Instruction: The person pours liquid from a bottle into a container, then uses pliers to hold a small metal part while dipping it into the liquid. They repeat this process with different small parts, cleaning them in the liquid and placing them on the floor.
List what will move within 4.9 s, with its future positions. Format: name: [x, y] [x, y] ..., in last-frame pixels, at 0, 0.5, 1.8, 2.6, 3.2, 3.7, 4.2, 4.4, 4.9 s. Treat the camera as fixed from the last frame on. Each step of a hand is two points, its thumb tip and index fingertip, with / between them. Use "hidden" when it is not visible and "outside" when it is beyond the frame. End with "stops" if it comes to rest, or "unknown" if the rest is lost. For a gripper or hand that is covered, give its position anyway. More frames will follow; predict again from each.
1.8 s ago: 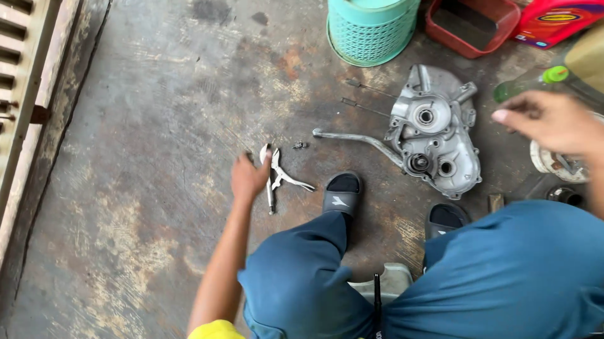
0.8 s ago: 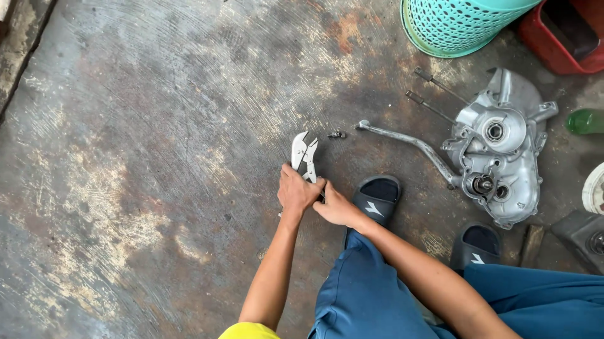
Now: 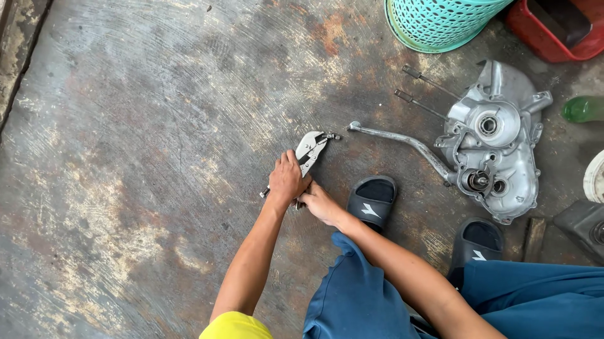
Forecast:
silver locking pliers: [304, 160] [306, 157] [312, 155] [521, 184] outside outside [539, 112] [562, 132] outside
small dark metal part: [332, 137] [333, 137] [334, 131] [549, 106] outside [592, 83] [576, 80] stops
left hand: [307, 177]/[293, 160] [302, 176]/[292, 160] [316, 172]/[295, 154] [520, 181]/[505, 151] [482, 146]/[478, 130] [452, 132]/[455, 126] [497, 102]/[498, 90] outside outside
right hand: [295, 199]/[291, 190] [296, 198]/[294, 189] [299, 193]/[299, 188] [464, 222]/[489, 182] outside [549, 147]/[600, 119] [505, 150]/[539, 131] [549, 169]/[553, 156] outside

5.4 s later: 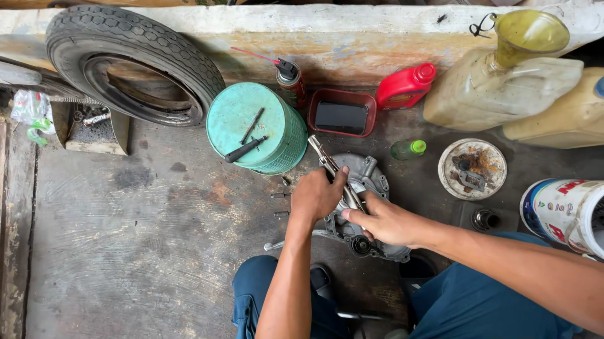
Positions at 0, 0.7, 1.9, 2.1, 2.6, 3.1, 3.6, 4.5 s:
silver locking pliers: [336, 174] [336, 172] [331, 172] [330, 171] [329, 169] [327, 167] stops
right hand: [354, 213]/[359, 209] [349, 212]/[354, 211] [334, 216]/[349, 214] [334, 218]/[348, 215] [333, 218]/[348, 212] [333, 218]/[347, 209] stops

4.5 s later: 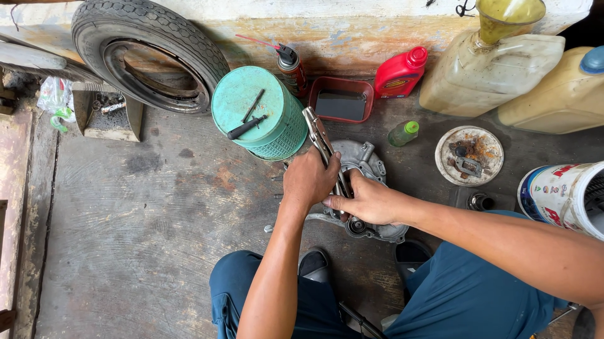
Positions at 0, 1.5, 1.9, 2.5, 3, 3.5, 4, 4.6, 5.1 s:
silver locking pliers: [324, 150] [324, 148] [325, 148] [327, 141] [326, 140] [324, 140] [288, 113] [270, 94] [268, 95]
left hand: [339, 158]/[322, 168] [339, 157]/[321, 166] [340, 156]/[322, 166] [342, 154]/[327, 159] [339, 156]/[326, 161] [336, 153]/[325, 159] [298, 130]/[299, 131] [283, 115]/[279, 106] [282, 114]/[281, 121]
right hand: [328, 199]/[343, 192] [329, 198]/[344, 191] [327, 198]/[343, 192] [334, 192]/[348, 182] [329, 194]/[344, 183] [331, 194]/[344, 182] [350, 146]/[346, 130] [334, 113]/[335, 108] [335, 117]/[332, 115]

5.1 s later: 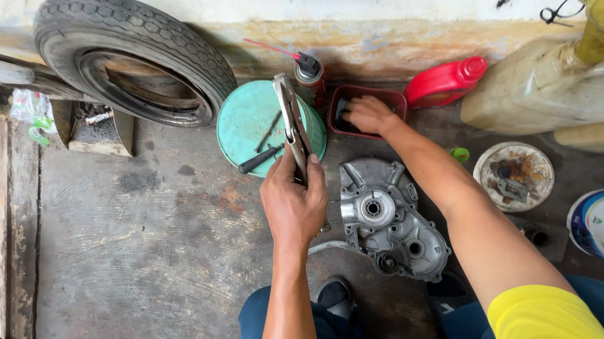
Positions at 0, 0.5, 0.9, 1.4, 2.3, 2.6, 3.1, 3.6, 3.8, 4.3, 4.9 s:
silver locking pliers: [294, 132] [296, 126] [292, 129] [294, 127] [296, 125] [296, 127] [297, 126] [297, 126] [300, 128] [304, 129] [305, 126]
left hand: [314, 158]/[312, 163] [315, 157]/[310, 152] [312, 157]/[309, 157] [313, 156]/[309, 155] [314, 157]/[307, 144] [316, 157]/[307, 144] [318, 158]/[308, 146] [319, 159]/[307, 143] [321, 160]/[306, 141] [323, 162]/[309, 143] [325, 161]/[311, 144]
right hand: [352, 119]/[350, 117] [367, 120]/[369, 122] [373, 116]/[376, 119] [358, 115]/[350, 112] [371, 125]/[364, 123] [377, 121]/[378, 122] [371, 115]/[367, 112] [375, 110]/[379, 112] [380, 109]/[382, 111] [377, 107]/[379, 106] [367, 118]/[366, 109]

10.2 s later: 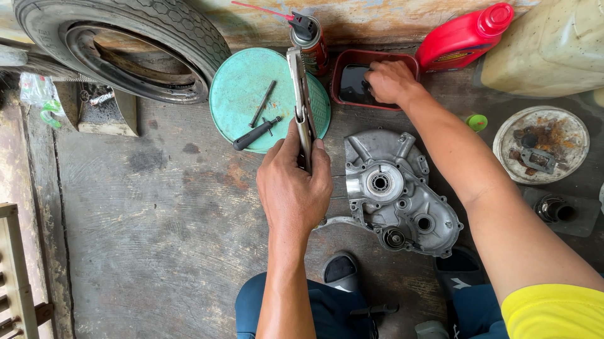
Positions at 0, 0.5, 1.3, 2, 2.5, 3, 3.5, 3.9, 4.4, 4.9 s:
silver locking pliers: [301, 109] [303, 108] [307, 109] [305, 111] [305, 110] [306, 110] [306, 115] [304, 116] [324, 121] [326, 119]
left hand: [317, 146]/[301, 120] [319, 144]/[304, 119] [318, 146]/[302, 119] [318, 146]/[304, 118] [319, 146]/[302, 119] [319, 147]/[302, 119] [319, 149]/[300, 123] [317, 151]/[301, 124] [333, 154]/[317, 128] [335, 157]/[316, 130]
right hand: [376, 91]/[375, 82] [377, 90]/[373, 77] [375, 93]/[374, 82] [377, 90]/[373, 77] [374, 89]/[371, 77] [382, 82]/[379, 80] [379, 85]/[383, 85] [376, 83]/[377, 83] [371, 92]/[370, 78] [360, 91]/[361, 79]

